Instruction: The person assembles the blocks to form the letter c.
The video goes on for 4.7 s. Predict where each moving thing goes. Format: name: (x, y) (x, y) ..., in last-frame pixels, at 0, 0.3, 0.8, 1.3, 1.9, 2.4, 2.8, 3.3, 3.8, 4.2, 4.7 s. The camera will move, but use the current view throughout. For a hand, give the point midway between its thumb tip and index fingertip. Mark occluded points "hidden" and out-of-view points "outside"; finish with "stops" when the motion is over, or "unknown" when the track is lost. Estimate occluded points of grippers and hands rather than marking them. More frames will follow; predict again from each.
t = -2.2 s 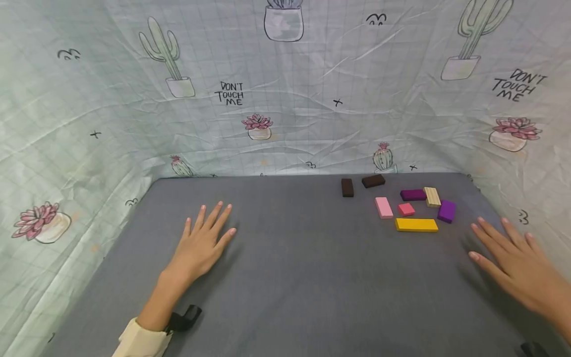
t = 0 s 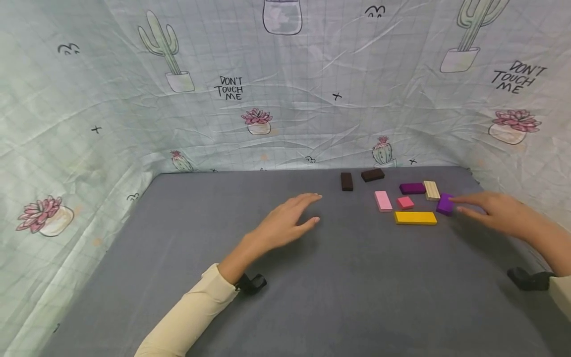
long yellow block: (416, 218) (416, 218) (416, 218) (416, 218) (420, 218) (408, 231) (408, 234) (409, 239) (410, 239) (409, 239) (391, 223)
left hand: (318, 209) (337, 214) (364, 218) (392, 215) (409, 224) (406, 242) (410, 244) (411, 252) (411, 248) (410, 249) (391, 236)
right hand: (455, 208) (445, 201) (444, 191) (434, 188) (430, 191) (430, 192) (429, 192) (430, 193) (429, 193) (429, 192) (437, 192)

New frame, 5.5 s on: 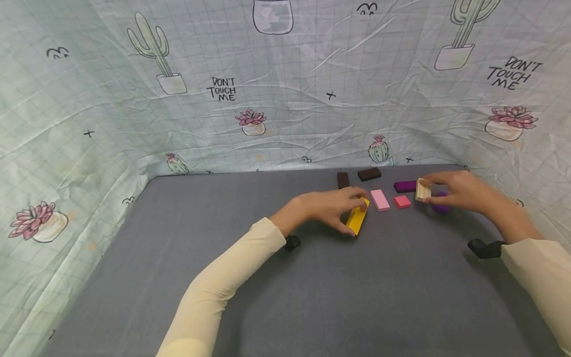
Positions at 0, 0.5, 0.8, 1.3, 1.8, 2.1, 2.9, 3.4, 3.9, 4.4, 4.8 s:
long yellow block: (358, 216) (341, 207) (324, 205) (302, 205) (285, 203) (278, 202) (271, 204) (273, 206) stops
natural wood block: (423, 190) (415, 192) (409, 193) (392, 197) (380, 202) (373, 203) (344, 206) (326, 213) (319, 220) stops
left hand: (357, 225) (338, 215) (322, 214) (300, 215) (281, 213) (275, 212) (269, 211) (270, 214) stops
right hand: (422, 193) (416, 196) (410, 198) (392, 203) (380, 207) (372, 207) (344, 210) (323, 218) (322, 222) stops

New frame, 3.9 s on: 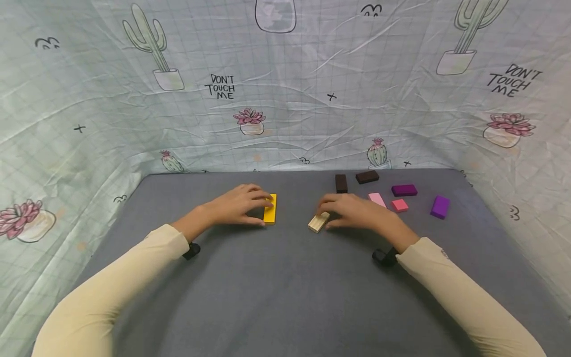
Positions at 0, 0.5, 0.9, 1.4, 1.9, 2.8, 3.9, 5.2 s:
natural wood block: (318, 222) (315, 223) (315, 224) (306, 224) (285, 234) (279, 235) stops
right hand: (320, 224) (319, 228) (318, 227) (307, 232) (285, 240) (277, 241) stops

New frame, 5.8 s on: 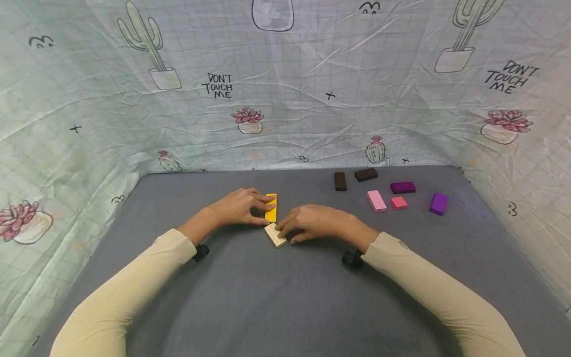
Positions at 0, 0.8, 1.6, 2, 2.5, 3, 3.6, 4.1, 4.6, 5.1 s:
right hand: (283, 242) (280, 239) (301, 223) (325, 217) (346, 212) (364, 205) (376, 204) (377, 203) (374, 202) (371, 203)

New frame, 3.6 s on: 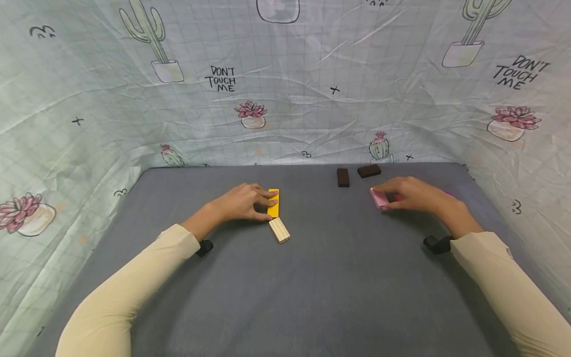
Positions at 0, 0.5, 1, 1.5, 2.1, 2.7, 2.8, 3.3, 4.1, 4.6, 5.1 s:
light pink block: (379, 197) (380, 198) (377, 195) (375, 196) (369, 196) (356, 194) (352, 195) (334, 194) (310, 186) (300, 184) (292, 181)
right hand: (379, 200) (381, 199) (377, 199) (375, 200) (365, 199) (353, 197) (350, 196) (331, 196) (306, 190) (295, 187) (287, 183)

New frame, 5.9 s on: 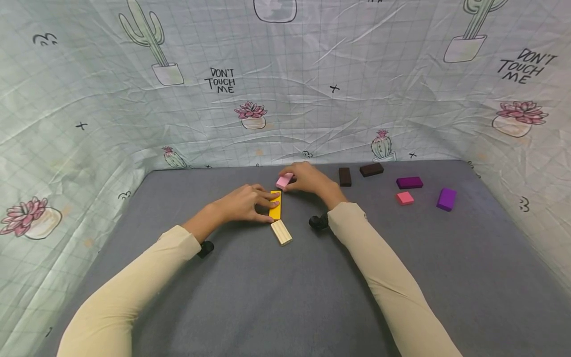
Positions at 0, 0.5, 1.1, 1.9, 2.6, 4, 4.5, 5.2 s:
left hand: (274, 214) (274, 213) (273, 214) (275, 214) (273, 197) stops

